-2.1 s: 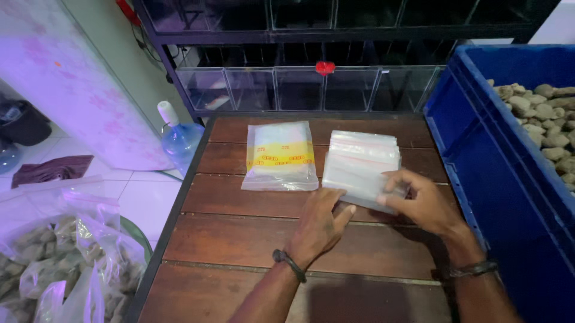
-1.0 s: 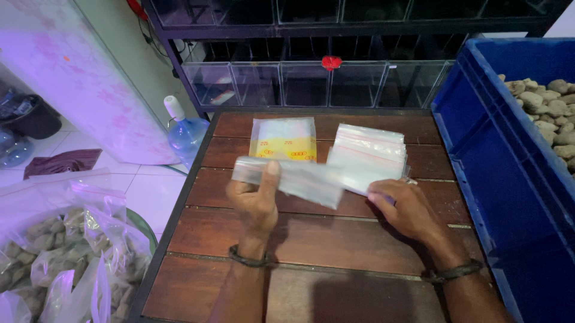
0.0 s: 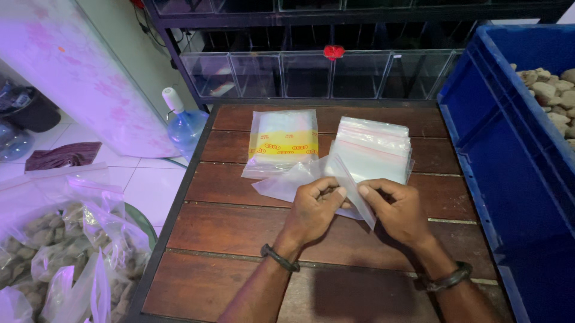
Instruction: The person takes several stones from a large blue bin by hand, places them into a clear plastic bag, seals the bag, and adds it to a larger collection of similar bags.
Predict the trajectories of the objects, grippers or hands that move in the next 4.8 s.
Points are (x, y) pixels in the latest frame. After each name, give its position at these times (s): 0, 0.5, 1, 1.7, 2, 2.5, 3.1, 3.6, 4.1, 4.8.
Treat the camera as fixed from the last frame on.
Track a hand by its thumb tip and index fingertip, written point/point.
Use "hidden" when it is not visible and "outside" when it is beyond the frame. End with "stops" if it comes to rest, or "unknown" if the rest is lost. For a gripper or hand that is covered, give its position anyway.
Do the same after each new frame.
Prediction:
clear zip bag: (310, 184) (311, 187) (315, 186) (301, 180) (300, 179) (302, 175) (338, 175) (358, 162) (504, 231) (570, 249)
left hand: (349, 189)/(352, 190) (343, 187)/(346, 187) (346, 191)/(340, 195) (353, 193)/(343, 191) (349, 189)/(342, 198) (357, 189)/(341, 197) (337, 183)/(328, 192) (350, 139)/(357, 130) (516, 226)/(507, 207) outside/(536, 205)
right hand: (362, 186)/(357, 182) (350, 208)/(355, 189) (361, 189)/(357, 189) (353, 193)/(350, 189) (356, 191)/(355, 187) (355, 189)/(354, 194) (386, 173)/(388, 175) (364, 146)/(361, 131) outside/(525, 164) outside

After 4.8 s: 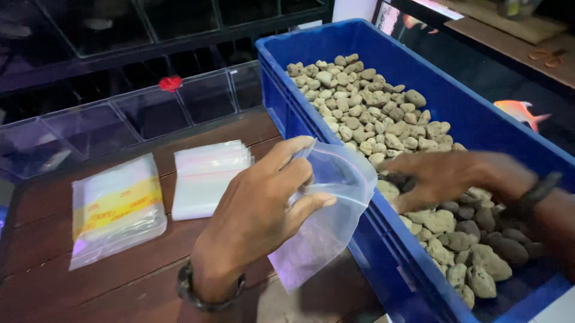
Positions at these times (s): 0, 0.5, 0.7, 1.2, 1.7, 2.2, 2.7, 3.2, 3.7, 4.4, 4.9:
clear zip bag: (328, 215) (346, 204) (341, 199) (340, 204) (336, 204) (331, 212) (328, 221) (318, 216) (326, 189) stops
handful of stones: hidden hidden hidden hidden (399, 192) (370, 154) (347, 147) (296, 254) (306, 223) stops
left hand: (331, 202)/(296, 191) (345, 201)/(316, 192) (336, 200)/(311, 191) (334, 201)/(315, 194) (330, 199)/(314, 192) (328, 198)/(319, 184) (335, 202)/(323, 193) (324, 200)/(312, 194) (318, 190)/(299, 187) (317, 193)/(308, 191) (314, 194)/(311, 191)
right hand: (392, 210)/(373, 168) (382, 220)/(362, 183) (383, 221)/(362, 179) (395, 216)/(372, 199) (389, 219)/(367, 200) (384, 173)/(356, 161) (327, 153)/(334, 168) (319, 158)/(334, 179) (410, 250)/(376, 216) (396, 236)/(380, 223) (409, 231)/(401, 226)

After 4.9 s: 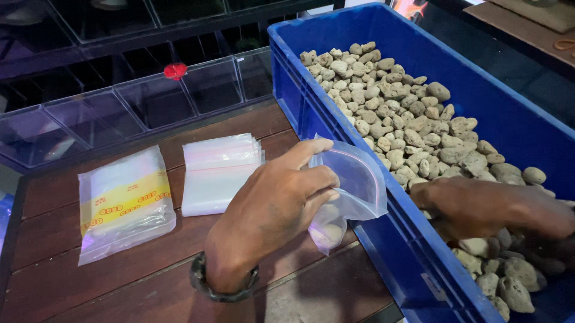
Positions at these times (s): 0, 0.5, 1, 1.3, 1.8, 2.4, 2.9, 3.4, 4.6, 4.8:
clear zip bag: (345, 193) (345, 195) (339, 200) (340, 200) (343, 195) (345, 189) (333, 195) (323, 204) (330, 196) (330, 196)
handful of stones: (431, 214) (437, 163) (351, 146) (340, 168) hidden hidden hidden hidden hidden hidden
handful of stones: hidden hidden hidden hidden hidden hidden hidden hidden (428, 180) (423, 156)
left hand: (332, 196)/(329, 193) (334, 191)/(337, 187) (334, 185)/(338, 185) (332, 178)/(333, 183) (330, 180)/(328, 182) (351, 199)/(322, 185) (307, 157)/(300, 152) (297, 173)/(285, 163) (297, 147)/(313, 150) (302, 156)/(320, 152)
right hand: (427, 232)/(418, 227) (435, 178)/(414, 175) (334, 161)/(342, 177) (322, 155)/(324, 174) (407, 148)/(400, 150) (402, 184)/(405, 181) (407, 196)/(397, 179) (402, 196)/(392, 187) (409, 185)/(398, 180) (404, 151)/(398, 144)

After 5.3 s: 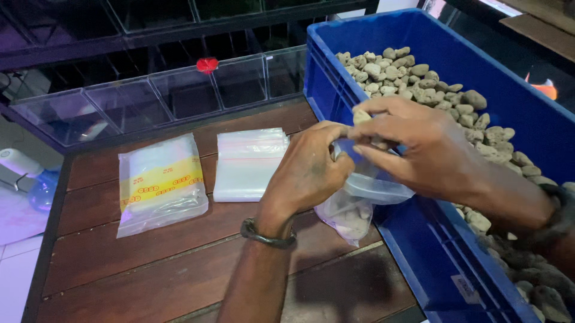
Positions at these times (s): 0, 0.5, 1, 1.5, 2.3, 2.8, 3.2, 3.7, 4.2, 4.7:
clear zip bag: (358, 196) (359, 196) (349, 199) (302, 217) (264, 249) (251, 254) (245, 246) (246, 239) (249, 246) (242, 239)
handful of stones: (370, 130) (353, 208) hidden hidden hidden hidden hidden hidden hidden hidden
left hand: (343, 160)/(360, 140) (343, 161)/(357, 142) (313, 187)/(327, 165) (262, 203)/(241, 200) (223, 233)/(208, 193) (197, 247)/(180, 215) (194, 257)/(177, 225) (234, 250)/(232, 253) (228, 243)/(228, 246) (247, 256)/(238, 251)
right hand: (359, 148)/(352, 137) (369, 187)/(363, 165) (396, 195)/(385, 190) (368, 183)/(370, 179) (284, 243)/(290, 203) (291, 200)/(279, 213) (300, 210)/(291, 222) (267, 263)/(268, 221) (292, 245)/(296, 236) (259, 256)/(264, 229)

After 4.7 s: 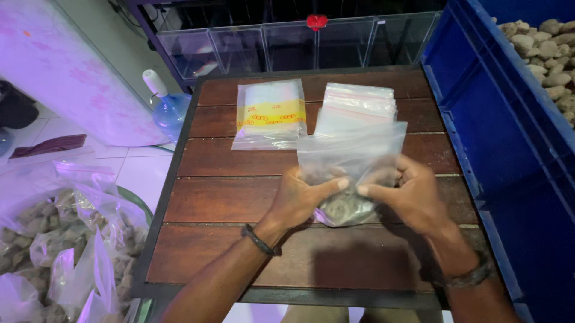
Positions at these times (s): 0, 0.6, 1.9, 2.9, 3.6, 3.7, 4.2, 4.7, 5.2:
clear zip bag: (349, 172) (354, 185) (357, 183) (362, 184) (192, 284) (161, 297) outside outside outside
left hand: (354, 185)/(345, 180) (347, 158)/(347, 151) (348, 165)/(344, 140) (352, 156)/(349, 147) (184, 254)/(184, 212) (170, 289)/(164, 234) outside outside outside
right hand: (358, 193)/(369, 171) (368, 159)/(368, 148) (368, 153)/(369, 149) (383, 154)/(380, 128) unknown

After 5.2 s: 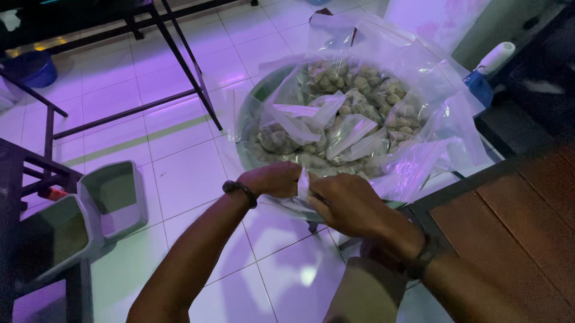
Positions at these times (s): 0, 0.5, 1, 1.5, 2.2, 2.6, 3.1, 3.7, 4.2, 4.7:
clear zip bag: (302, 190) (301, 182) (326, 191) (326, 191) hidden hidden hidden hidden hidden hidden
left hand: (301, 195)/(297, 191) (297, 174)/(302, 162) (310, 135)/(310, 130) outside outside outside outside outside outside outside
right hand: (313, 198)/(323, 205) (321, 188)/(330, 192) (386, 168)/(387, 155) outside outside outside outside outside outside outside

